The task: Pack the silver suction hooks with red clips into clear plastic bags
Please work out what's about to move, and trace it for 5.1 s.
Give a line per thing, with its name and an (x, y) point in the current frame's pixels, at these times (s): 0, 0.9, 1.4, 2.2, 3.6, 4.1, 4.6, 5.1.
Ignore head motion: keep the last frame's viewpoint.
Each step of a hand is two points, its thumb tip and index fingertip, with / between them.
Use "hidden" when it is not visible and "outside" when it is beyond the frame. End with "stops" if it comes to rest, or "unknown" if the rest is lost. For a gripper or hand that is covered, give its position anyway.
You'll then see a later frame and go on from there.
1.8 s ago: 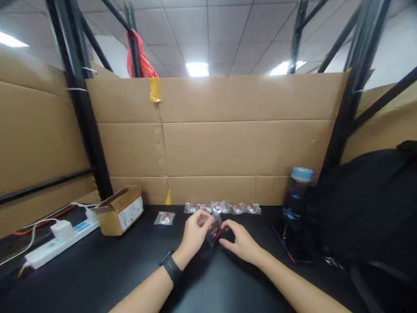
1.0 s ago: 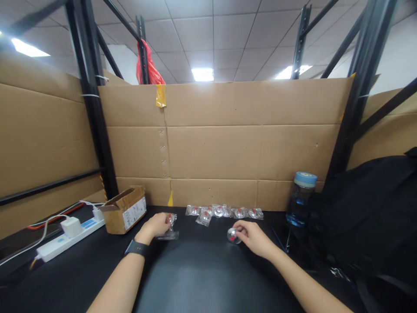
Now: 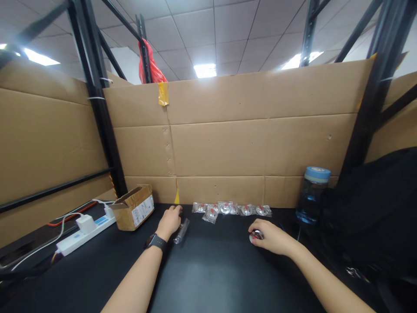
clear plastic bag: hidden (219, 250) (208, 217) (180, 233) (178, 216) stops
silver suction hook with red clip: (211, 213) (211, 213) (211, 213) (211, 213) (211, 213) (221, 219) (232, 232) (230, 232)
clear plastic bag: (210, 214) (210, 214) (210, 214) (210, 214) (210, 214) (223, 219) (232, 231) (230, 232)
left hand: (176, 217)/(182, 210) (220, 227)/(221, 232) (198, 203)/(201, 206) (175, 241)/(182, 221) (212, 226)/(216, 215) (216, 216)/(220, 216) (230, 227)/(228, 232) (229, 226)/(232, 230)
right hand: (254, 240)/(249, 235) (239, 250)/(231, 240) (237, 254)/(230, 245) (240, 253)/(233, 245) (241, 252)/(234, 244) (236, 238)/(232, 223) (235, 236)/(231, 231) (238, 239)/(231, 226)

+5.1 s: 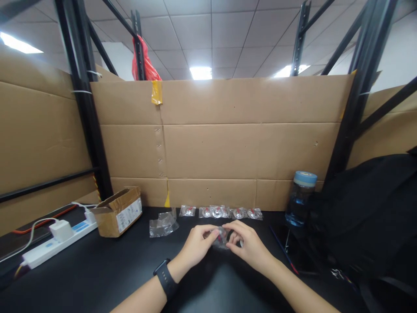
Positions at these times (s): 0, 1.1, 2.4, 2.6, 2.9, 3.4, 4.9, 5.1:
silver suction hook with red clip: (221, 237) (219, 249) stops
clear plastic bag: (221, 238) (215, 222) (170, 221) (166, 217) stops
silver suction hook with red clip: (188, 211) (188, 211) (188, 211) (188, 211) (188, 211) (192, 214) (225, 236) (222, 239)
clear plastic bag: (188, 211) (188, 211) (188, 211) (188, 211) (188, 211) (193, 214) (225, 234) (222, 238)
left hand: (221, 231)/(223, 234) (208, 215)/(211, 209) (160, 221)/(162, 214) (162, 215)/(168, 204) (197, 219)/(198, 210) (190, 219)/(193, 213) (223, 237)/(225, 243) (224, 241)/(228, 239)
right hand: (229, 244)/(222, 231) (228, 245)/(219, 237) (231, 244)/(222, 233) (231, 245)/(222, 234) (231, 245)/(222, 234) (230, 247)/(221, 240) (229, 230)/(226, 234) (229, 231)/(225, 231)

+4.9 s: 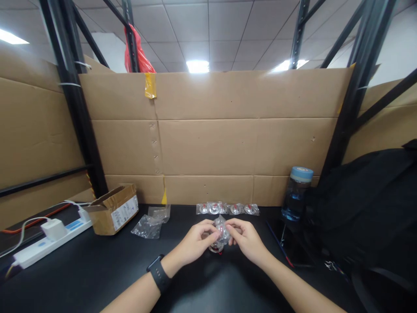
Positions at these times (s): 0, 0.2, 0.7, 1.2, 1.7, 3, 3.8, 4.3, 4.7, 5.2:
silver suction hook with red clip: (222, 232) (219, 235) (216, 228) (217, 233) (232, 251) (228, 260) (230, 265) stops
clear plastic bag: (221, 230) (219, 235) (216, 228) (215, 231) (216, 227) (165, 215) (155, 215) stops
silver suction hook with red clip: (203, 209) (203, 209) (203, 209) (203, 209) (203, 209) (203, 209) (198, 208) (194, 207) (217, 232) (216, 238)
clear plastic bag: (203, 209) (203, 209) (203, 209) (203, 209) (203, 209) (203, 209) (197, 208) (191, 209) (215, 234) (217, 241)
left hand: (219, 233)/(222, 239) (220, 237)/(225, 235) (211, 231)/(211, 212) (212, 228)/(217, 227) (208, 220)/(211, 220) (159, 221)/(157, 212) (172, 210)/(180, 206) (193, 210)/(194, 198) (213, 229)/(214, 221) (217, 234)/(216, 232)
right hand: (225, 226)/(223, 231) (225, 227)/(222, 228) (228, 232)/(226, 223) (222, 236)/(219, 235) (225, 229)/(223, 232) (219, 273)/(209, 256) (204, 213)/(196, 210) (199, 203)/(192, 199) (221, 224)/(218, 221) (220, 227)/(213, 226)

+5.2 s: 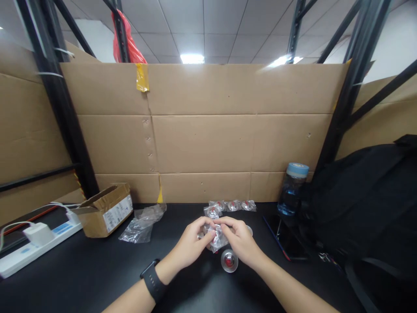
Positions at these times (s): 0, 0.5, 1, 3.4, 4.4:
silver suction hook with red clip: (215, 235) (222, 221) (230, 225) (227, 226) hidden
clear plastic bag: (216, 238) (219, 225) (226, 229) hidden (150, 213)
silver suction hook with red clip: (212, 211) (212, 211) (212, 211) (210, 210) (209, 222)
clear plastic bag: (212, 211) (212, 211) (212, 211) (208, 212) (209, 220)
left hand: (216, 231)/(215, 229) (211, 227)/(208, 234) (215, 245)/(215, 247) unknown
right hand: (219, 224)/(212, 224) (225, 219)/(222, 206) (233, 214)/(223, 209) (217, 215)/(210, 205) (208, 227)/(216, 220)

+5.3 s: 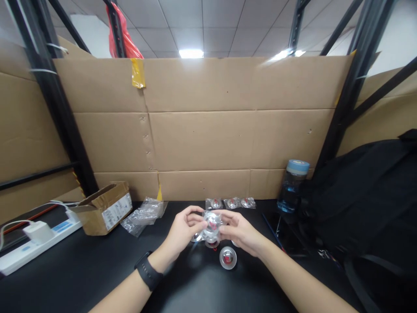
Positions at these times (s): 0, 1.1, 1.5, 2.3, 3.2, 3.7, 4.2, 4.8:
silver suction hook with red clip: (212, 223) (211, 229) (209, 234) (215, 226) stops
clear plastic bag: (210, 225) (212, 228) (209, 235) (213, 222) (212, 217) (197, 203) (146, 216) (146, 216)
left hand: (209, 224)/(204, 213) (207, 225)/(207, 220) (210, 228)/(214, 223) (212, 231)/(213, 221) (207, 221)/(206, 214) (187, 207)/(188, 203) (158, 232)/(168, 222) (179, 224)/(183, 218)
right hand: (219, 230)/(212, 214) (215, 235)/(214, 232) (213, 230)/(209, 238) (222, 213)/(214, 211) (219, 217)/(218, 211) (223, 213)/(224, 209) (222, 219)/(219, 212) (220, 214)/(216, 208)

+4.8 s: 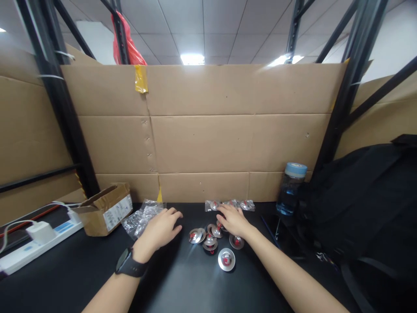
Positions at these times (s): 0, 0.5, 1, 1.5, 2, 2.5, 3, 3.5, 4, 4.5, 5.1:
silver suction hook with red clip: (212, 205) (207, 206) (218, 203) (215, 213) (219, 219) (224, 217) (224, 222) (224, 223) (232, 215) (231, 217) (240, 227)
clear plastic bag: (212, 205) (206, 206) (217, 203) (213, 211) (215, 218) (219, 217) (222, 224) (222, 224) (230, 212) (225, 217) (228, 209)
left hand: (179, 225)/(182, 219) (182, 220)/(183, 213) (183, 208)/(177, 205) (218, 225)/(218, 207) (216, 224)/(217, 220) (209, 225)/(209, 221) (206, 230)/(210, 228) (208, 231)/(213, 226) (209, 231)/(213, 223) (209, 232)/(215, 228) (209, 234)/(212, 238)
right hand: (219, 216)/(215, 209) (214, 210)/(205, 204) (225, 205)/(216, 201) (216, 213)/(213, 199) (215, 222)/(222, 205) (229, 208)/(228, 203) (233, 216)/(221, 210) (230, 212)/(222, 214) (235, 207)/(232, 206) (234, 207)/(232, 204) (234, 207)/(230, 209)

